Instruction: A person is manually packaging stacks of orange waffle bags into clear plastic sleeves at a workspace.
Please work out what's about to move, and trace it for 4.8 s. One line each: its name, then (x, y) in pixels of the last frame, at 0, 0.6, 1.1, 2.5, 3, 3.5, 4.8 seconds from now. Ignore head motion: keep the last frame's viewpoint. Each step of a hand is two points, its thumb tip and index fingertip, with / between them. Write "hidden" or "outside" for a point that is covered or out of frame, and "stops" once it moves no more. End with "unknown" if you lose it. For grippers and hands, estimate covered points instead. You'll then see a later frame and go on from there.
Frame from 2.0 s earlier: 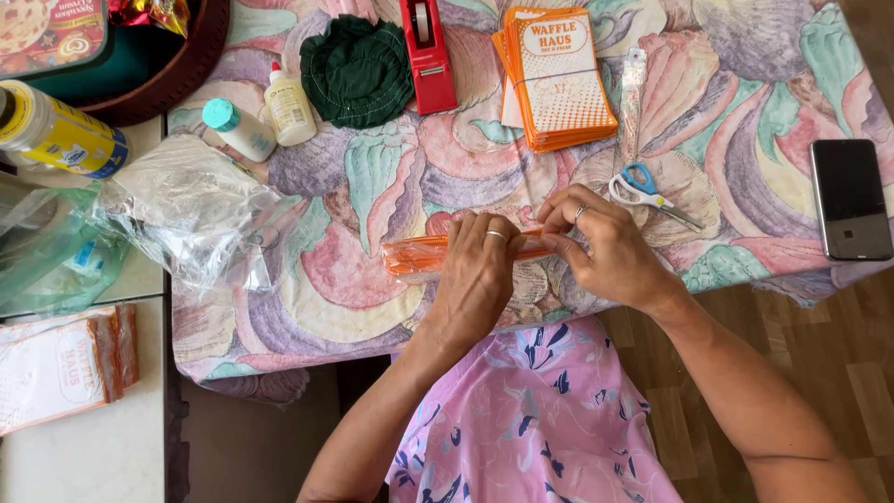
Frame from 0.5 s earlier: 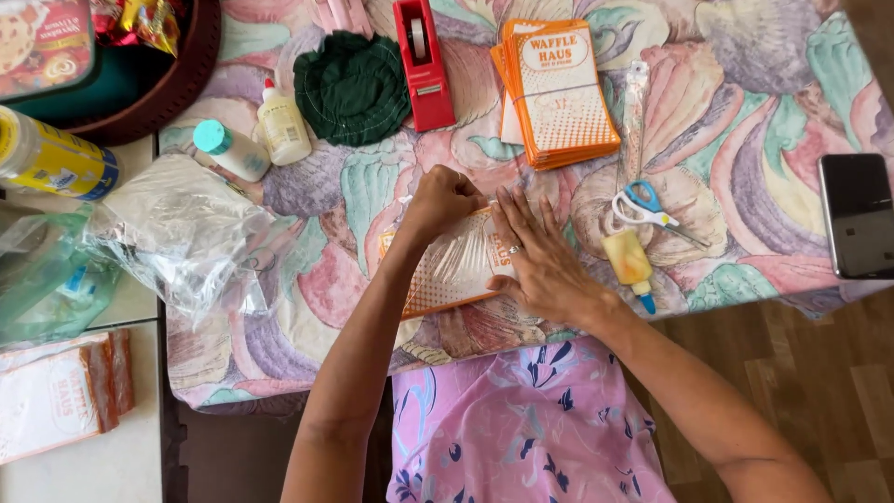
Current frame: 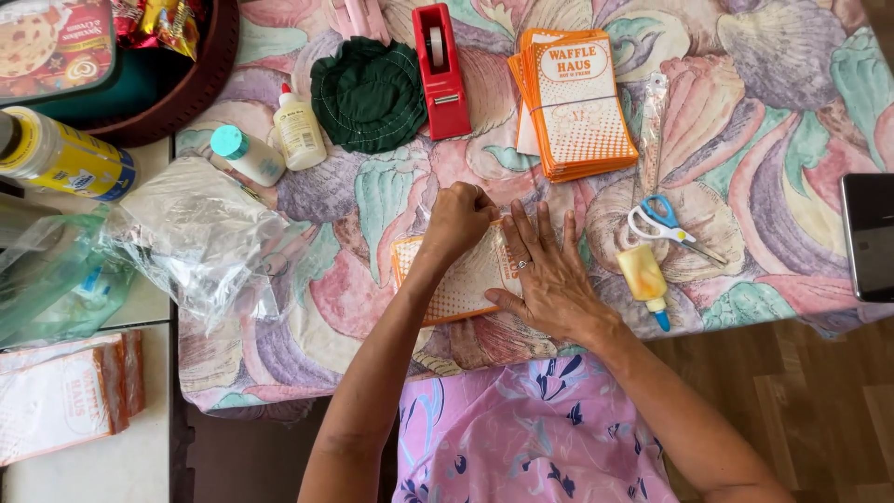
stack of orange waffle bags in clear plastic sleeve: (461, 272) (503, 303) (511, 312) (507, 301) (499, 285) (502, 288) (555, 281)
left hand: (495, 214)/(494, 216) (546, 295)/(555, 297) (565, 302)/(561, 304) (549, 283)/(564, 277) (555, 276)/(556, 272) (565, 292)/(566, 276) (485, 283)/(471, 273)
right hand: (484, 298)/(502, 218) (543, 314)/(547, 267) (583, 315)/(590, 282) (575, 299)/(582, 275) (568, 270)/(570, 257) (555, 322)/(618, 244) (574, 312)/(667, 213)

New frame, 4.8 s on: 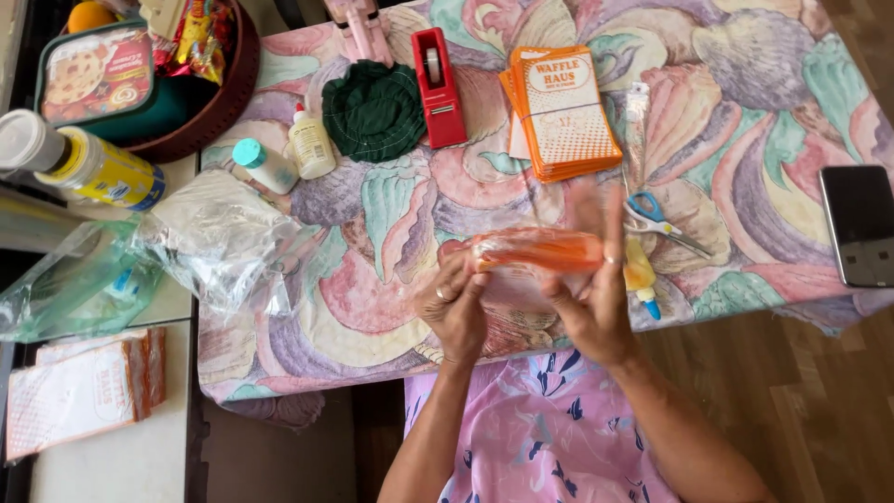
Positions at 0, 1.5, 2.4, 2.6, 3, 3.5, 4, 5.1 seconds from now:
stack of orange waffle bags in clear plastic sleeve: (538, 257) (466, 287) (473, 289) (471, 287) (497, 306) (499, 317) (502, 322) (516, 359)
left hand: (478, 267)/(464, 257) (490, 239)/(485, 234) (495, 238)/(493, 231) (497, 239)/(494, 233) (545, 282)/(543, 273) (556, 303)/(559, 293) (557, 303)/(557, 294) (564, 367)/(572, 359)
right hand: (551, 278)/(629, 186) (436, 100)/(443, 105) (446, 131)/(453, 133) (482, 143)/(481, 142) (584, 261)/(586, 268) (575, 309)/(590, 306) (565, 314)/(578, 300) (589, 371)/(573, 345)

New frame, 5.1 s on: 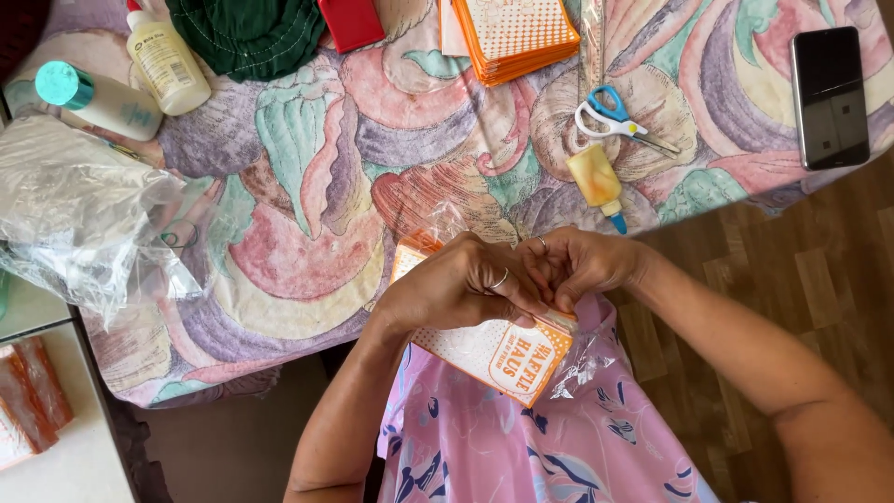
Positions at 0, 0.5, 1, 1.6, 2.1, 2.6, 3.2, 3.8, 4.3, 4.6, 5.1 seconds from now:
stack of orange waffle bags in clear plastic sleeve: (482, 319) (481, 235) (496, 209) (481, 227) (479, 223) (489, 237) (427, 234) (444, 191) (471, 302) (489, 240) (431, 238)
left hand: (540, 328)/(549, 318) (551, 253)/(556, 248) (442, 232)/(432, 182) (429, 251)/(417, 227) (411, 251)/(393, 231) (444, 281)/(365, 199) (452, 242)/(389, 166) (438, 232)/(424, 147) (386, 237)/(442, 220) (419, 330)/(422, 222) (403, 194)/(416, 175)
right hand: (562, 315)/(542, 287) (609, 249)/(559, 197) (554, 233)/(554, 178) (466, 244)/(459, 210) (431, 249)/(416, 209) (405, 234)/(408, 239) (438, 216)/(432, 204) (483, 102)/(435, 143) (430, 261)/(417, 227) (438, 93)/(466, 48) (477, 198)/(473, 176)

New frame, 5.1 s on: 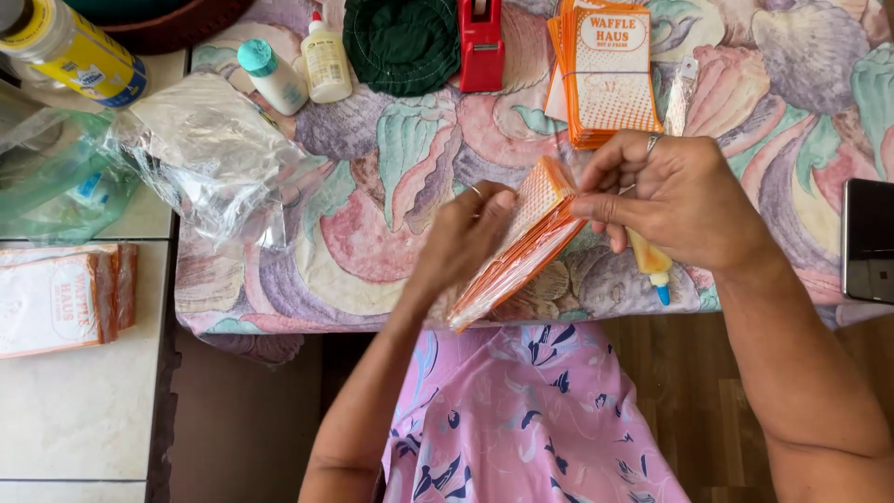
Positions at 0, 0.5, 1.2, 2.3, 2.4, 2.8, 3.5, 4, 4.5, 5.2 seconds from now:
stack of orange waffle bags in clear plastic sleeve: (520, 245) (521, 224) (520, 207) (520, 205) (521, 205) (521, 207) stops
left hand: (505, 204)/(509, 196) (514, 223)/(547, 196) (579, 199)/(569, 188) (589, 198)/(589, 174) (602, 199)/(592, 174) (584, 179)/(566, 187) (587, 188)/(580, 186) (586, 176)/(569, 192) (586, 188)/(573, 194) (583, 206)/(575, 201)
right hand: (580, 214)/(582, 197) (604, 212)/(600, 192) (600, 193)/(596, 177) (597, 190)/(599, 172) (600, 186)/(598, 171) (595, 190)/(598, 176) (591, 179)/(592, 183) (589, 192)/(590, 188) (591, 181)/(589, 188) (589, 197)/(601, 204)

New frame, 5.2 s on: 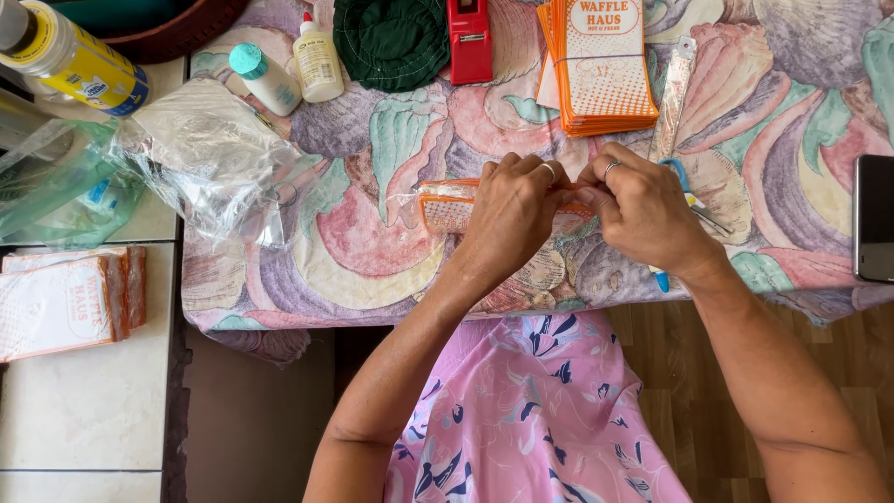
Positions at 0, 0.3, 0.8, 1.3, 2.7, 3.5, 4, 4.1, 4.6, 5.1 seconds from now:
stack of orange waffle bags in clear plastic sleeve: (506, 207) (503, 210) (501, 209) (500, 205) (497, 205) (483, 210) stops
left hand: (570, 198)/(562, 193) (566, 195)/(563, 171) (563, 191)/(565, 186) (570, 200)/(572, 194) (568, 203)/(569, 199) (557, 201)/(558, 197) (553, 203)/(552, 199) (552, 203)/(552, 198) (535, 196)/(549, 199) (538, 195)/(550, 196)
right hand: (577, 189)/(589, 195) (578, 193)/(589, 178) (569, 205)/(573, 190) (572, 197)/(575, 193) (550, 229)/(605, 175) (559, 196)/(563, 191) (562, 197)/(570, 174) (556, 178)/(569, 140) (461, 20)/(467, 31) (463, 51)/(482, 58)

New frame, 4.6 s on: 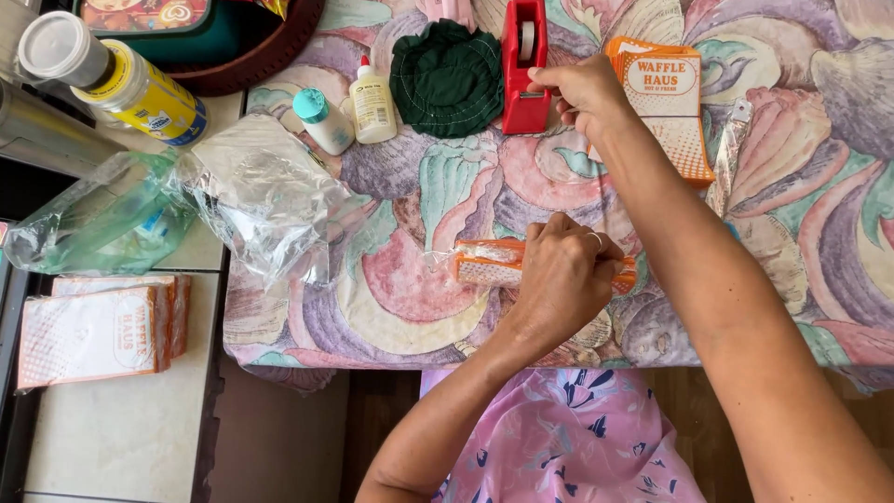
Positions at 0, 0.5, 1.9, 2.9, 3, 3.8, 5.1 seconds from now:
stack of orange waffle bags in clear plastic sleeve: (543, 265) (545, 265) (542, 265) (541, 270) (543, 274) (540, 290) (547, 309)
left hand: (600, 262)/(614, 266) (604, 261)/(615, 262) (596, 255)/(617, 251) (610, 269)/(625, 268) (614, 279)/(626, 281) (618, 324)/(610, 315) (577, 292)/(571, 243)
right hand: (528, 77)/(532, 87) (529, 109)/(550, 118) (660, 268)/(669, 281) (669, 261)/(659, 261) (663, 275)/(618, 251) (614, 310)/(596, 288) (560, 343)/(591, 263)

